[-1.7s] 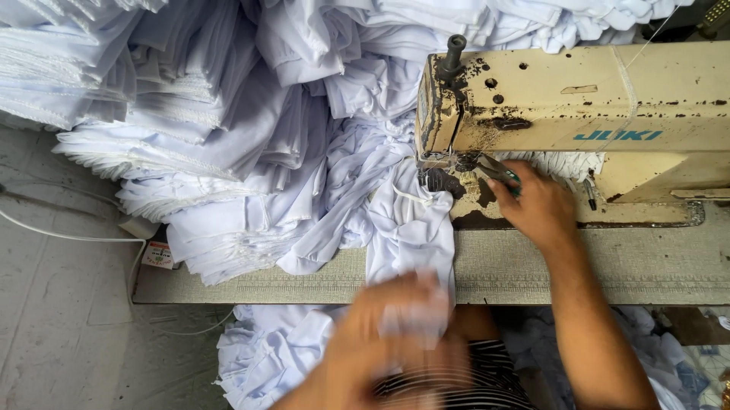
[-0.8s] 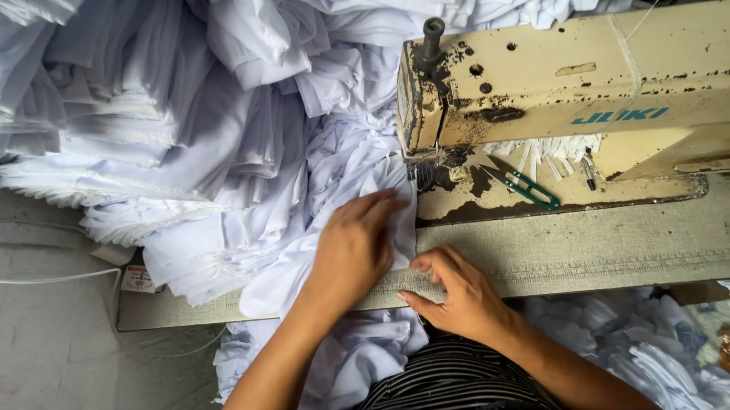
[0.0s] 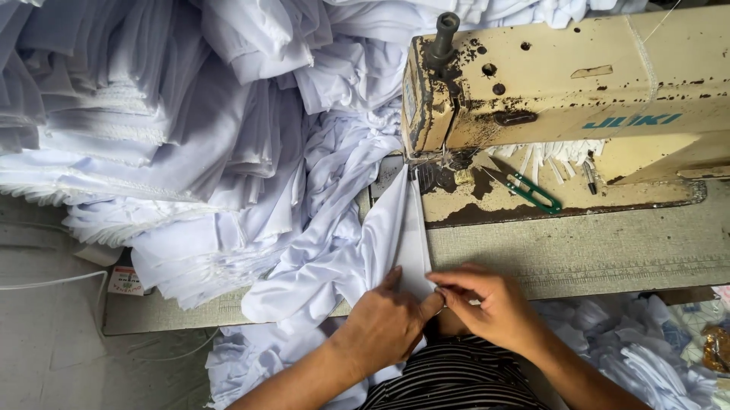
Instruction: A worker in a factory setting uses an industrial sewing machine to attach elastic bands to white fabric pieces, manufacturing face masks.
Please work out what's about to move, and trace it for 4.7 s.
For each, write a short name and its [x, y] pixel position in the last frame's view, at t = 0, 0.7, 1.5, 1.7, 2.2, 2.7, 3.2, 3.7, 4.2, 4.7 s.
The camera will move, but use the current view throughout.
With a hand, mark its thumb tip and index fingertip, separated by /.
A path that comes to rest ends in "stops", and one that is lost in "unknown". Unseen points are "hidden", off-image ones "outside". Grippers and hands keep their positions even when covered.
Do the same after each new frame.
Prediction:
white fabric piece: [359, 256] [342, 228] [345, 224] [354, 240] [362, 260] [343, 233] [346, 222] [364, 241] [361, 254] [348, 234]
left hand: [418, 321]/[441, 290] [401, 222]/[409, 208] [454, 271]/[442, 251] [407, 210]/[394, 209] [427, 324]/[443, 289] [411, 237]/[420, 227] [378, 221]/[375, 210] [424, 211]/[406, 192] [425, 325]/[442, 299] [411, 252]/[425, 232]
right hand: [443, 296]/[427, 277] [431, 259]/[415, 255] [415, 293]/[416, 288] [428, 295]/[423, 275] [442, 295]/[426, 272] [429, 276]/[417, 270] [420, 206]/[404, 198] [401, 314]/[406, 304] [442, 297]/[433, 258] [425, 303]/[416, 294]

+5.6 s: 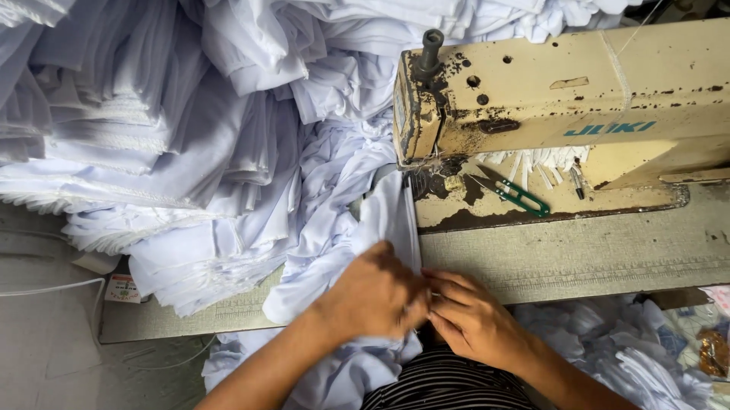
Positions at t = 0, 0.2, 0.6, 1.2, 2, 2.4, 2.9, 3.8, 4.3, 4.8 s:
white fabric piece: [348, 245] [342, 236] [339, 224] [340, 234] [338, 233] [335, 219] stops
white fabric piece: hidden hidden hidden hidden hidden [363, 354] [368, 364] [360, 362] [406, 367] [413, 364]
left hand: [425, 303]/[401, 305] [411, 257]/[417, 237] [393, 222]/[407, 198] [406, 256]/[418, 236] [385, 228]/[384, 218] [354, 407]/[359, 392] outside outside outside/[358, 408] outside
right hand: [425, 313]/[422, 313] [426, 308]/[410, 298] [421, 251]/[408, 245] [419, 297]/[409, 285] [390, 263]/[387, 227] [406, 345]/[402, 340] outside/[371, 380] outside/[388, 393] outside outside

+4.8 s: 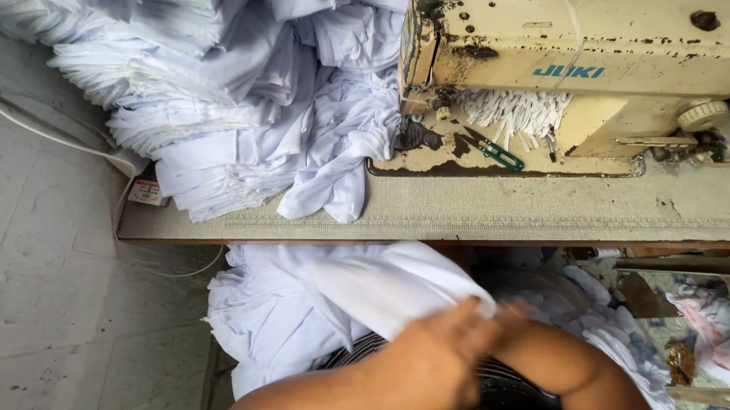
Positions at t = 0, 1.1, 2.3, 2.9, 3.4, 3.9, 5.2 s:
white fabric piece: [394, 290] [426, 227] [417, 205] stops
white elastic band: hidden hidden hidden [410, 177] [393, 180] [406, 220] [407, 175]
left hand: [478, 380]/[513, 311] [405, 163]/[403, 169] [405, 177]/[409, 160] [317, 187]/[327, 190] [306, 162]/[308, 175] [403, 191]/[411, 171] [396, 137]/[396, 133]
right hand: [411, 316]/[395, 310] [435, 155]/[434, 169] [529, 127]/[529, 124] [504, 180]/[501, 166] [489, 154]/[484, 150] [407, 193]/[409, 185] [409, 139]/[409, 132]

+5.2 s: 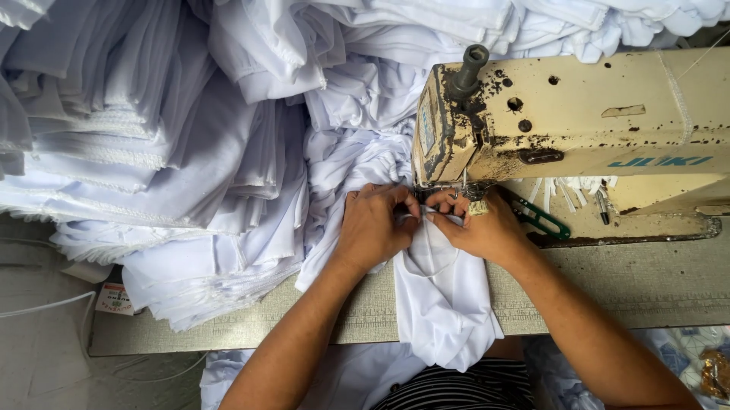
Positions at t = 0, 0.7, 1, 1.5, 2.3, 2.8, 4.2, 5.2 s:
green thread snips: [534, 215] [534, 215] [534, 215] [534, 215] [520, 198] hidden [523, 212] [523, 212]
white fabric piece: [443, 285] [441, 283] [442, 285] [441, 283] [393, 288] [398, 291] [367, 279] [350, 255]
white elastic band: [431, 268] [421, 239] [422, 237] [414, 215] hidden hidden hidden hidden
left hand: [414, 221]/[415, 216] [399, 207]/[410, 208] [402, 203]/[411, 205] [459, 242]/[428, 193] [413, 225]/[415, 213] [417, 220]/[432, 213] [448, 371]/[452, 346] [407, 252]/[429, 234]
right hand: [430, 217]/[430, 207] [448, 211]/[427, 209] [443, 203]/[426, 203] [710, 213]/[716, 202] [544, 206]/[534, 191] [463, 198]/[485, 210] [458, 323]/[449, 312] [440, 295]/[430, 288]

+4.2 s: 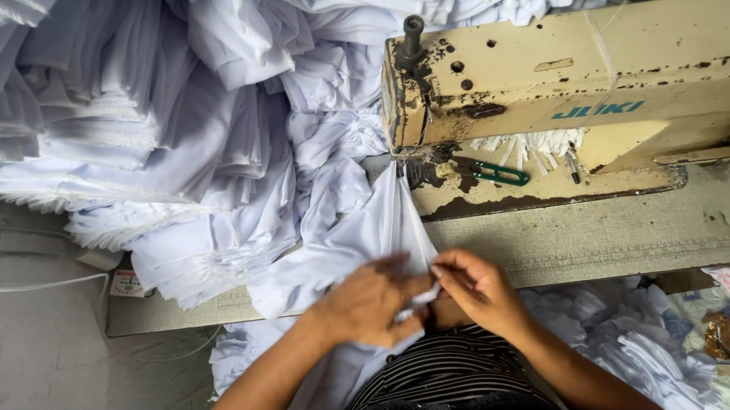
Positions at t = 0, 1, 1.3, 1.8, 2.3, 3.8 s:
white fabric piece: [356, 251] [337, 230] [336, 215] [334, 214] [345, 233] [341, 218]
left hand: [424, 315]/[430, 297] [387, 219]/[407, 201] [377, 203]/[390, 186] [411, 257]/[402, 244] [418, 263]/[404, 269] [354, 218]/[366, 199]
right hand: [437, 279]/[429, 269] [421, 256]/[411, 251] [413, 218]/[402, 215] [400, 263]/[403, 249] [440, 276]/[433, 281] [406, 203]/[386, 190]

